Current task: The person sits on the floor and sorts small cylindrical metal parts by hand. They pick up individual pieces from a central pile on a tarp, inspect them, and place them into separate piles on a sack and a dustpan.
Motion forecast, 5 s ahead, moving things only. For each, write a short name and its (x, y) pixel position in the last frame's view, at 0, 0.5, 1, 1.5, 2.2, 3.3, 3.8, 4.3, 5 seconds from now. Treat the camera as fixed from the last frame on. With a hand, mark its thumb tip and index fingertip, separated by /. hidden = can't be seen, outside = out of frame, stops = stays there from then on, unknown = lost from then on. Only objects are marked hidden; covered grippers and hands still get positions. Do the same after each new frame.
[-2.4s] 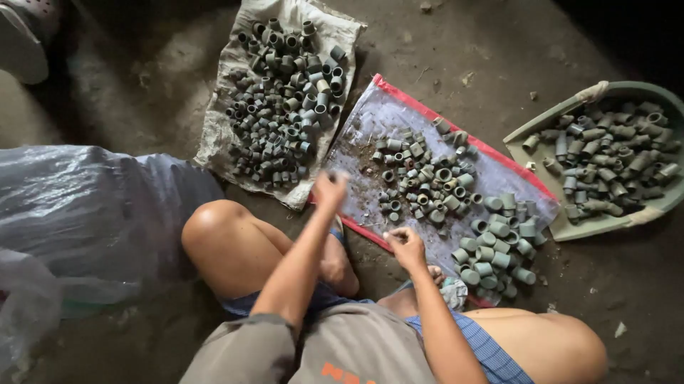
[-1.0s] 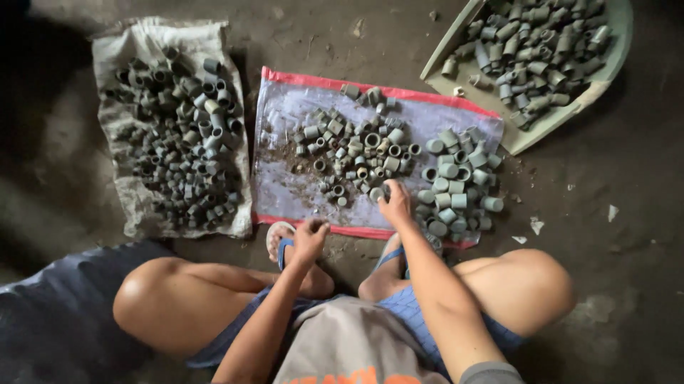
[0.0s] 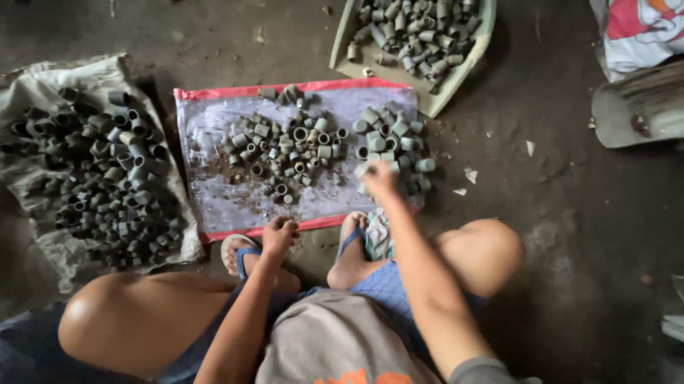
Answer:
left hand: (292, 222)/(293, 218) (281, 226)/(283, 222) (284, 226)/(283, 222) (287, 225)/(286, 219) (274, 241)/(271, 235) (276, 207)/(278, 208) (265, 213)/(268, 214) (277, 192)/(279, 194) (263, 211)/(261, 195)
right hand: (365, 171)/(367, 164) (423, 165)/(422, 165) (422, 165)/(421, 167) (444, 151)/(438, 159) (433, 173)/(438, 158) (307, 171)/(299, 156) (275, 205)/(268, 188) (271, 201)/(267, 181) (277, 190)/(278, 185)

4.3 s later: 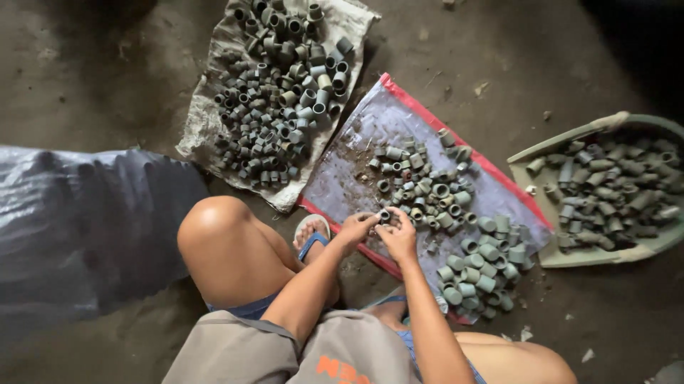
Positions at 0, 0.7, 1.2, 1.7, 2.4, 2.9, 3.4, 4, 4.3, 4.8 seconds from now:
short blue-gray pipe fitting: (384, 217) (390, 226) (395, 235) (398, 240) (385, 237) (362, 209) (362, 215) (287, 132) (284, 120) (289, 126)
left hand: (383, 219)/(378, 217) (375, 237)/(382, 221) (373, 234)/(388, 226) (371, 240)/(388, 227) (385, 240)/(386, 229) (357, 205)/(359, 216) (358, 209)/(359, 220) (296, 129)/(286, 125) (292, 121)/(283, 114) (294, 125)/(286, 118)
right hand: (378, 226)/(387, 207) (398, 231)/(402, 226) (407, 245)/(409, 229) (410, 246)/(402, 231) (394, 239)/(395, 232) (400, 238)/(391, 233) (382, 238)/(383, 229) (379, 249)/(380, 246) (382, 250)/(382, 247) (407, 242)/(395, 235)

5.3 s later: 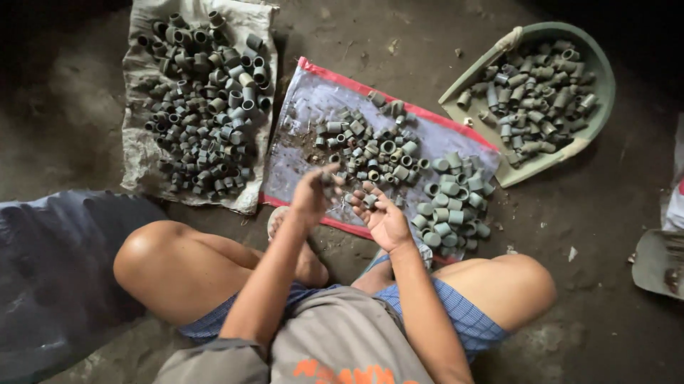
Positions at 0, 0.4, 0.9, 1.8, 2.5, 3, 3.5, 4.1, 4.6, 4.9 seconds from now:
handful of small dark fittings: (329, 179) (331, 199) (333, 205) (292, 184) (155, 111) (183, 158) (189, 146) hidden hidden hidden
wide gray-green pipe cap: (409, 147) (409, 147) (409, 147) (409, 147) (409, 147) (409, 147) (409, 147) (410, 148) (408, 145) (385, 167)
left hand: (322, 171)/(338, 164) (322, 186)/(340, 177) (322, 197)/(339, 180) (273, 174)/(291, 162) (170, 115)/(162, 99) (190, 152)/(188, 149) (204, 149)/(194, 138) (312, 193)/(310, 190) (327, 207)/(325, 200) (316, 175)/(324, 149)
right hand: (376, 203)/(365, 185) (367, 205)/(369, 195) (357, 209)/(361, 196) (352, 206)/(352, 199) (352, 211)/(352, 207) (354, 214)/(356, 211) (371, 211)/(373, 209) (407, 155)/(416, 149) (397, 147)/(408, 143) (387, 170)/(372, 168)

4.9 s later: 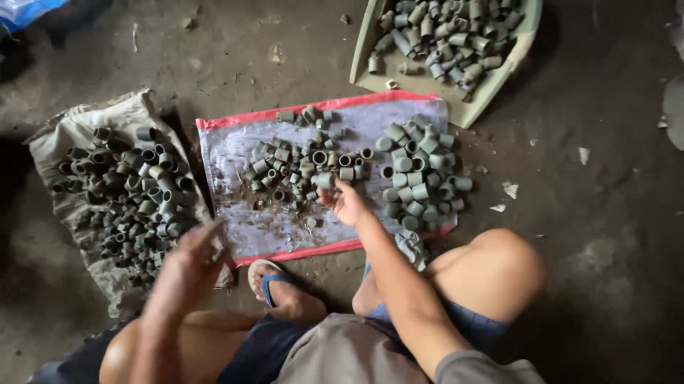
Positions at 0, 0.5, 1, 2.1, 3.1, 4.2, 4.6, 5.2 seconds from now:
wide gray-green pipe cap: (325, 181) (300, 221) (343, 201) (402, 132) hidden hidden hidden hidden
dark gray pipe fitting: hidden (290, 218) (265, 203) (248, 198) (246, 197) (255, 197) (254, 196) (247, 195)
olive-gray pipe cap: (346, 173) (346, 173) (346, 173) (346, 173) (340, 180) (419, 167) (411, 166) (411, 166)
gray open pipe coupling: hidden hidden hidden hidden hidden (392, 172) (385, 178) (368, 183)
left hand: (230, 250)/(225, 221) (296, 219)/(299, 210) (267, 206)/(270, 193) (253, 202)/(256, 188) (250, 200)/(253, 186) (257, 198)/(260, 188) (259, 201)/(258, 188) (246, 195)/(249, 185)
right hand: (334, 179)/(321, 183) (308, 212)/(297, 210) (359, 179)/(339, 195) (406, 142)/(407, 130) (339, 192)/(344, 177) (420, 169)/(434, 159) (373, 182)/(376, 174) (354, 175)/(353, 178)

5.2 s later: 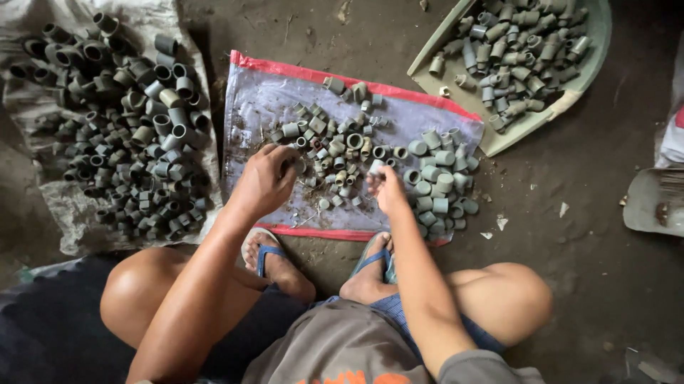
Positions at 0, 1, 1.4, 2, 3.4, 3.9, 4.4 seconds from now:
dark gray pipe fitting: (295, 166) (313, 187) (318, 204) (146, 166) hidden hidden hidden
light gray pipe coupling: (377, 167) (350, 218) (331, 228) (135, 179) hidden hidden hidden
gray open pipe coupling: (382, 177) (373, 201) (364, 203) (348, 219) (302, 230) (275, 230) (192, 180)
left hand: (294, 166)/(299, 156) (310, 188)/(324, 174) (328, 204)/(326, 205) (158, 167)/(161, 164) (169, 198)/(161, 192) (263, 206)/(279, 211) (181, 174)/(191, 170)
right hand: (377, 168)/(373, 169) (354, 212)/(358, 188) (339, 215)/(343, 190) (326, 225)/(328, 211) (293, 245)/(290, 222) (272, 247)/(270, 222) (327, 245)/(327, 229)

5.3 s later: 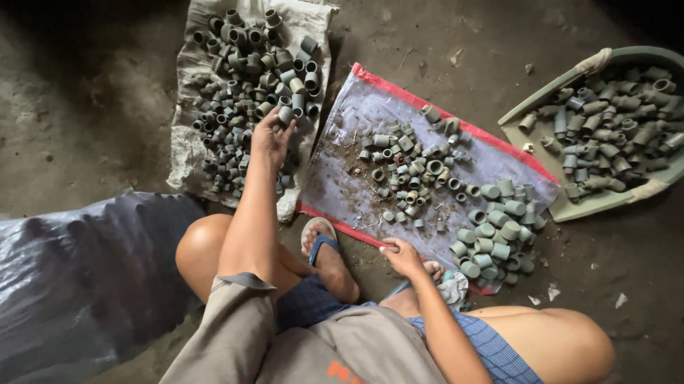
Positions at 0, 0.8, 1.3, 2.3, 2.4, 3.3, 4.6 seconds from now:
thin red strip: hidden hidden hidden (385, 200) (390, 204) (397, 224) (389, 233)
left hand: (279, 114)/(277, 105) (275, 113)/(269, 105) (372, 221)/(374, 212) (377, 210)/(379, 209) (379, 214)/(383, 215) (378, 226)/(385, 216) (375, 228)/(377, 213)
right hand: (383, 253)/(384, 241) (413, 228)/(415, 220) (388, 169)/(397, 159) (402, 210)/(403, 197) (404, 212)/(403, 201) (419, 229)/(414, 227) (401, 246)/(407, 232)

